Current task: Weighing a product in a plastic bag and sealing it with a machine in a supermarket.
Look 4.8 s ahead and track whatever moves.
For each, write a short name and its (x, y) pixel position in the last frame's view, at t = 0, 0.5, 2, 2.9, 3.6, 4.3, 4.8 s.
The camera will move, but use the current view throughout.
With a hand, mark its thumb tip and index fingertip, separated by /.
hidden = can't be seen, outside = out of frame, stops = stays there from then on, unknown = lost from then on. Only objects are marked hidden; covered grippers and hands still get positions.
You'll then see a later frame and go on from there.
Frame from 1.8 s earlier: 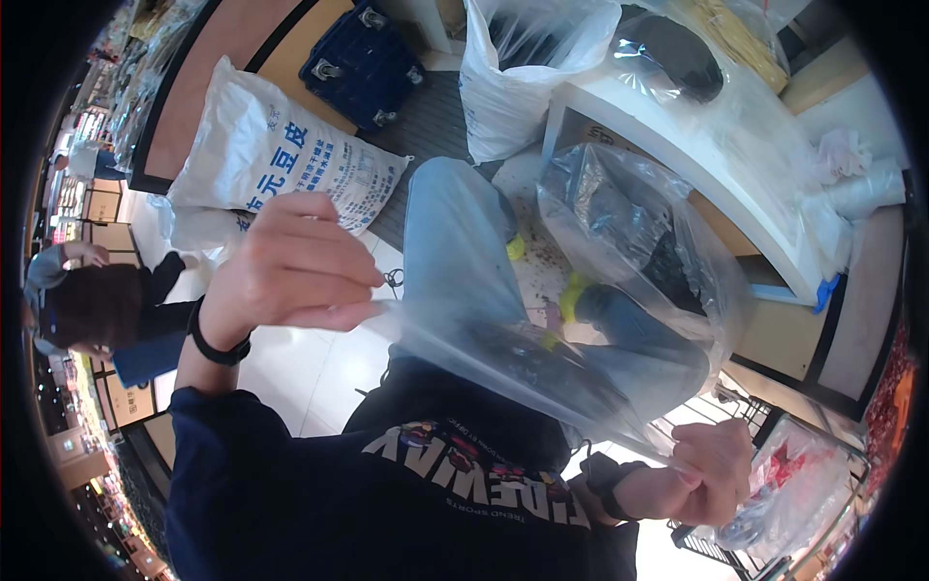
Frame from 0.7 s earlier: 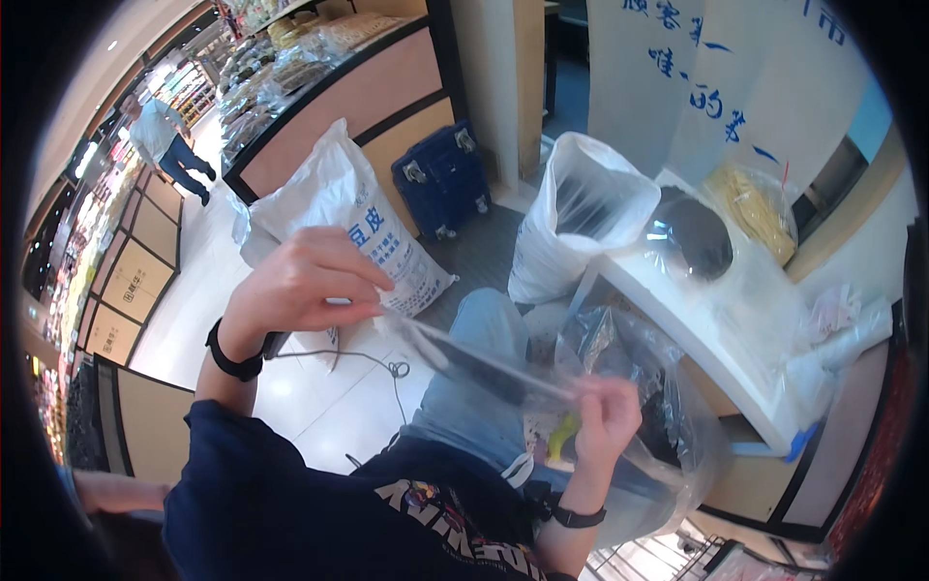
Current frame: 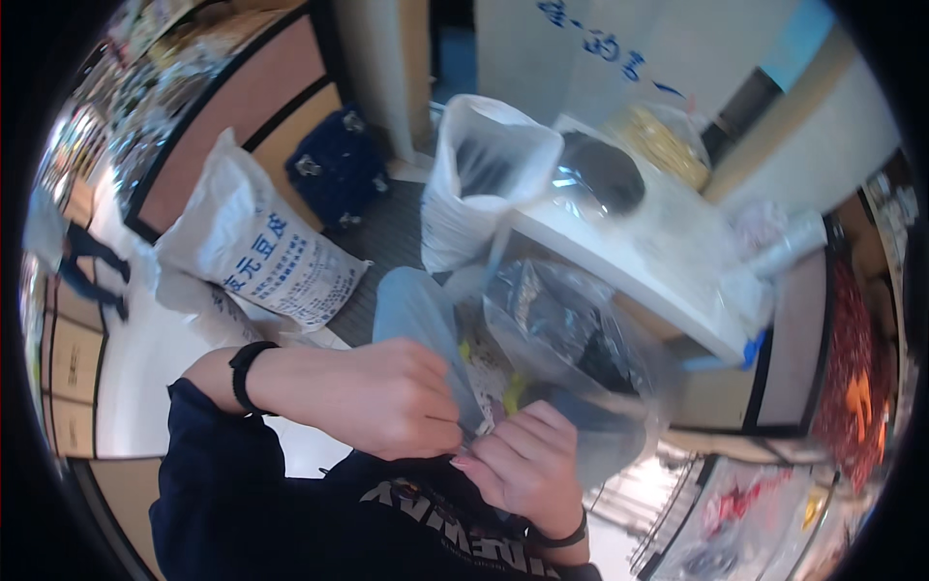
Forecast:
dark round seaweed cake in clear bag: (482, 407) (491, 482) (566, 371) (584, 338) (591, 329) (582, 321) (604, 389)
left hand: (435, 445)/(432, 430) (375, 448)/(377, 435) (477, 292)/(513, 317) (567, 320)/(556, 290) (577, 310)/(561, 275) (559, 306)/(557, 282) (600, 232)/(601, 213)
right hand: (451, 461)/(493, 456) (546, 536)/(584, 538) (584, 455)/(580, 443) (610, 367)/(628, 355) (619, 346)/(635, 341) (608, 345)/(640, 343) (631, 412)/(642, 407)

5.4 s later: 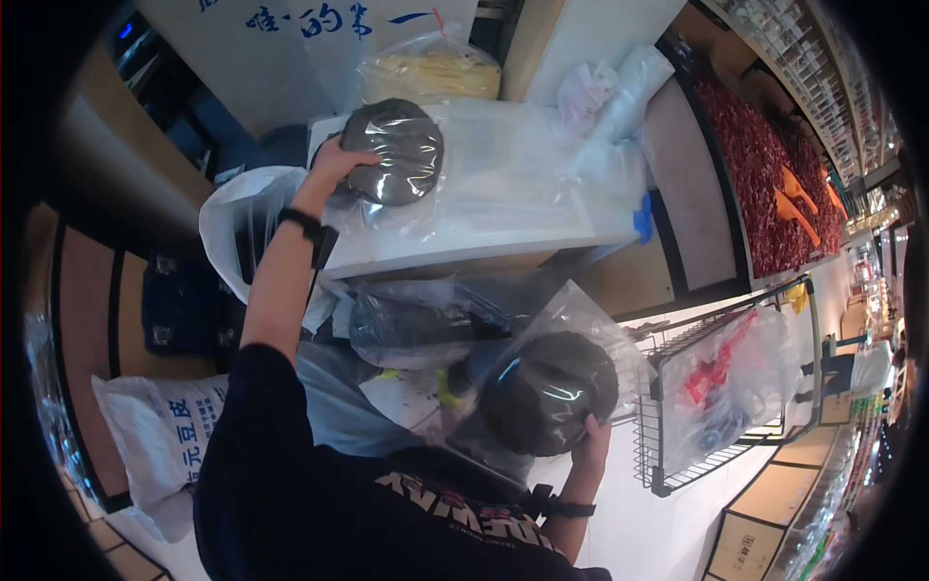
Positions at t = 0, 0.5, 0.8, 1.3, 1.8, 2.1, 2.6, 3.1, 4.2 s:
dark round seaweed cake in clear bag: (552, 392) (425, 328) (425, 345) (424, 352) (461, 348) (420, 312) (426, 234) (366, 150) (358, 165)
dark round seaweed cake in clear bag: (392, 151) (439, 316) (442, 344) (438, 355) (463, 346) (418, 310) (424, 231) (364, 147) (357, 162)
left hand: (378, 159)/(360, 149) (395, 330)/(380, 276) (391, 335)/(375, 286) (431, 326)/(421, 277) (418, 381)/(403, 327) (381, 354)/(364, 302) (391, 262)/(379, 231) (348, 158)/(323, 158) unknown
right hand: (589, 413)/(588, 395) (478, 363)/(496, 324) (477, 396)/(495, 354) (450, 400)/(467, 356) (500, 361)/(556, 339) (468, 365)/(513, 313) (519, 362)/(539, 343) (534, 398)/(544, 385) (467, 384)/(477, 364)

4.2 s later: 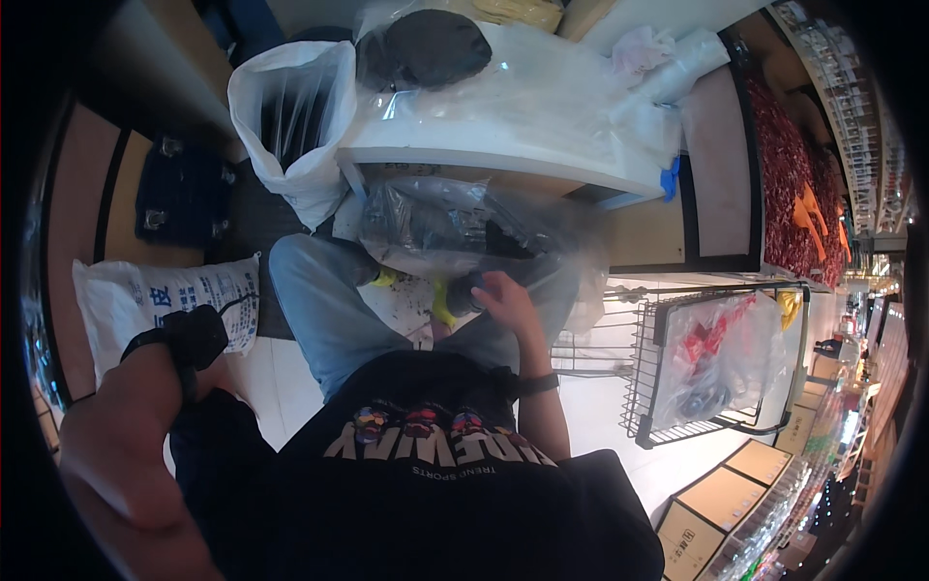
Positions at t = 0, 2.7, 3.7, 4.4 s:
dark round seaweed cake in clear bag: hidden (541, 74) (433, 42) (408, 40)
right hand: (476, 292)/(489, 275) (499, 134)/(526, 89) (408, 95)/(407, 66) (426, 58)/(478, 55)

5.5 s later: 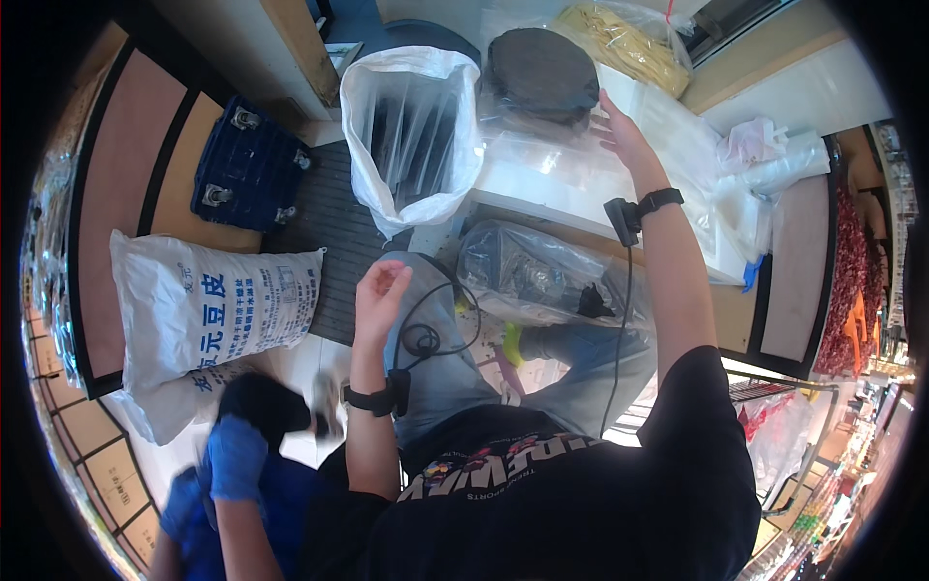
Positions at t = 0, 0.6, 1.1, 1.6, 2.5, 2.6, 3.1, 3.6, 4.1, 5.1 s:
open white woven sack with plastic liner: (411, 137) (411, 137) (411, 137) (411, 137) (389, 113) (393, 115) (409, 123) stops
left hand: (407, 270)/(405, 266) (443, 288)/(437, 297) (473, 287)/(463, 285) (468, 198)/(458, 158) (398, 116)/(389, 112) (405, 105)/(394, 102) (471, 117)/(456, 103) (460, 130)/(438, 123) (535, 323)/(523, 314) (535, 330)/(531, 319)
right hand: (602, 92)/(601, 108) (657, 165)/(650, 164) (621, 321)/(604, 332) (588, 338)/(590, 355) (590, 341)/(592, 353) (593, 344)/(595, 357) (593, 344)/(595, 356) (591, 345)/(594, 356) (588, 346)/(584, 363) (608, 309)/(610, 308)

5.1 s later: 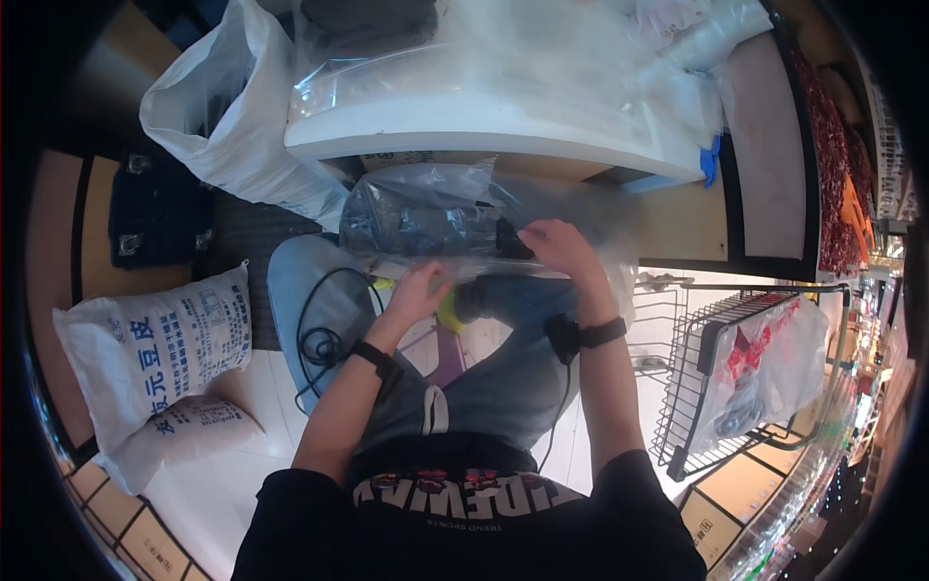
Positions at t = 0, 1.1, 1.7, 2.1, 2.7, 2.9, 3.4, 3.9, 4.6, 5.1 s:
empty clear plastic bag: hidden (622, 68) (452, 293) (390, 344) (437, 327) (421, 315) (425, 306) (410, 311) (453, 289) (438, 283)
left hand: (447, 285)/(441, 274) (431, 289)/(424, 278) (450, 345)/(464, 338) (389, 363)/(412, 371) (429, 324)/(432, 314) (405, 308)/(408, 318) (414, 293)/(404, 300) (404, 296)/(394, 301) (435, 317)/(426, 322) (473, 382)/(476, 369)
right hand: (521, 238)/(528, 236) (621, 99)/(628, 100) (447, 366)/(473, 368) (383, 395)/(434, 388) (435, 349)/(443, 338) (410, 330)/(420, 324) (426, 307)/(433, 313) (421, 314)/(429, 320) (463, 331)/(463, 311) (414, 309)/(415, 283)

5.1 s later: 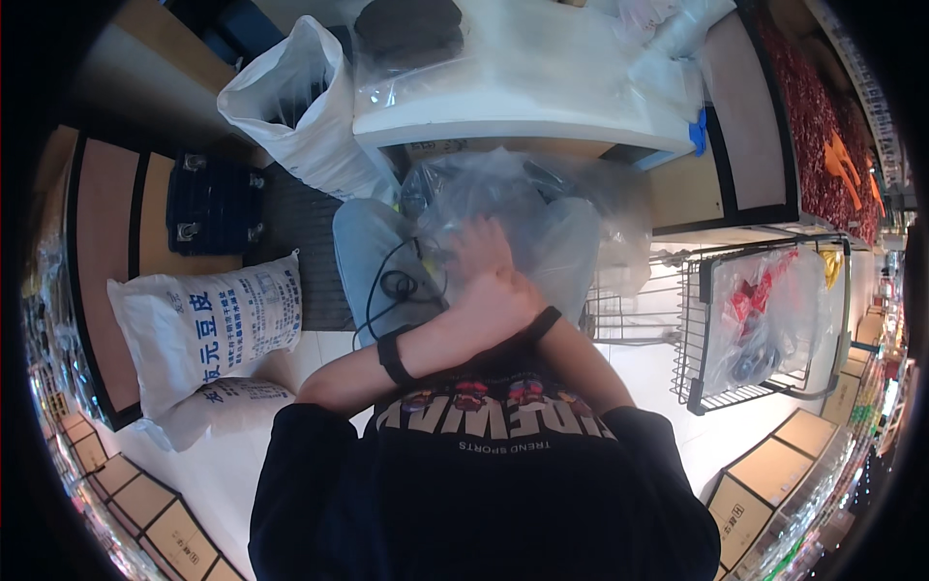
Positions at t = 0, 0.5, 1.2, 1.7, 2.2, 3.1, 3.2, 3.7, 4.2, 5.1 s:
empty clear plastic bag: (479, 232) (478, 232) (493, 274) (471, 263) (467, 259) (456, 252) (451, 252) (486, 235) (491, 251) (479, 258)
left hand: (509, 297)/(511, 286) (519, 307)/(522, 296) (534, 326)/(549, 274) (542, 317)/(557, 291) (548, 292)/(549, 288) (518, 273)/(520, 268) (509, 272)/(514, 265) (476, 241)/(473, 232) (484, 253)/(478, 232) (202, 548)/outside
right hand: (460, 262)/(460, 241) (460, 281)/(459, 251) (463, 293)/(466, 248) (463, 290)/(472, 231) (499, 304)/(501, 269) (476, 287)/(473, 260) (462, 286)/(459, 259) (457, 270)/(459, 255) (538, 257)/(552, 228) (581, 249)/(570, 230)

